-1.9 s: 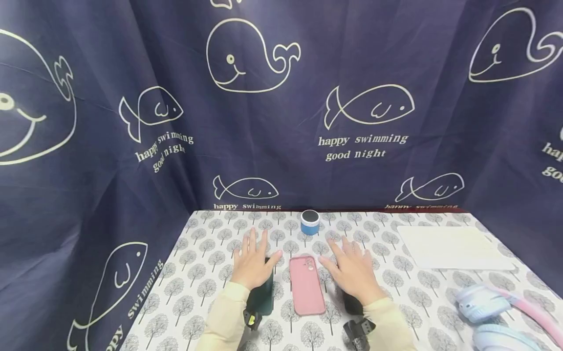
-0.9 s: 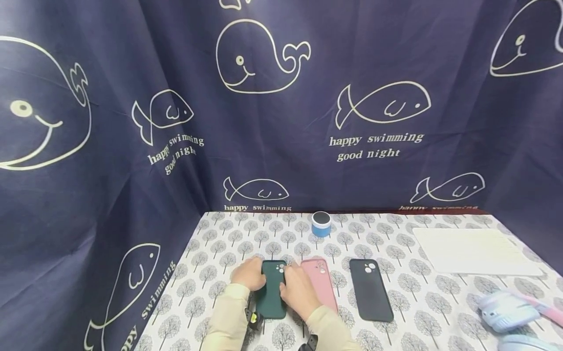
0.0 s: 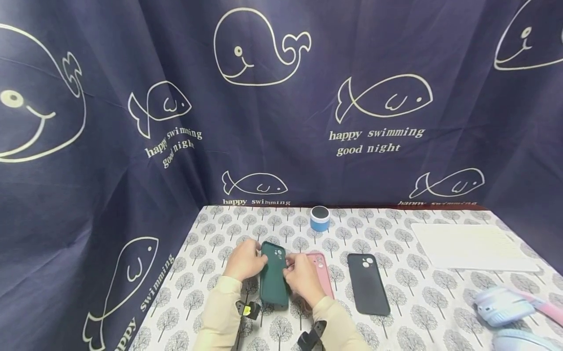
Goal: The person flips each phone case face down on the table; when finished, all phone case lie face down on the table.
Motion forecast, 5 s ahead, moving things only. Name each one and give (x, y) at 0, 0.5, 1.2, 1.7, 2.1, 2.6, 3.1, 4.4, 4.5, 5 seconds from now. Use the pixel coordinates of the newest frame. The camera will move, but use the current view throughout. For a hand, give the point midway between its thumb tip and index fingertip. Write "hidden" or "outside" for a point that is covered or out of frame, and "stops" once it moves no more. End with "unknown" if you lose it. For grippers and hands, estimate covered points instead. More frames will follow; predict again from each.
dark green phone case: (274, 276) (275, 280) (278, 280) (281, 275) (279, 264) (268, 280) (266, 282) (262, 279) stops
left hand: (268, 254) (280, 257) (278, 259) (281, 266) (278, 253) (264, 270) (260, 273) (309, 284) (308, 283) (304, 261)
right hand: (290, 266) (287, 278) (282, 262) (287, 260) (294, 256) (284, 275) (283, 279) (334, 276) (334, 276) (329, 274)

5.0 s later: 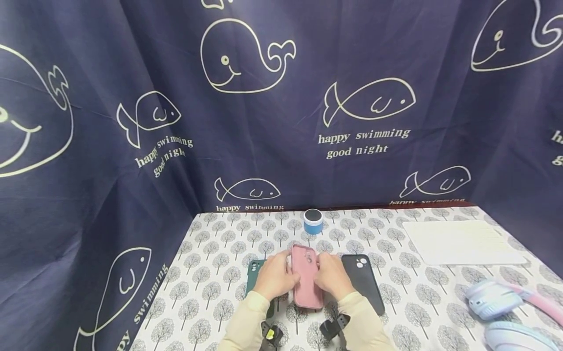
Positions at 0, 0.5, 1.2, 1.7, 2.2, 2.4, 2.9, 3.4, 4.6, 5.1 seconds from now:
black phone case: (363, 283) (363, 283) (363, 283) (363, 283) (363, 283) (363, 283) (363, 283) (363, 283) (351, 276) (348, 273)
left hand: (299, 264) (307, 264) (305, 258) (301, 266) (299, 260) (299, 264) (306, 283) (306, 271) (347, 274) (349, 265)
right hand: (324, 276) (313, 278) (310, 271) (306, 264) (316, 258) (319, 264) (322, 275) (328, 271) (371, 270) (358, 271)

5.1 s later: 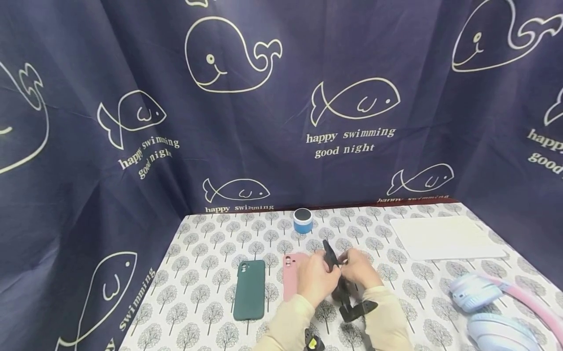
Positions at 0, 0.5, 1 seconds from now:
right hand: (347, 268) (346, 265) (341, 258)

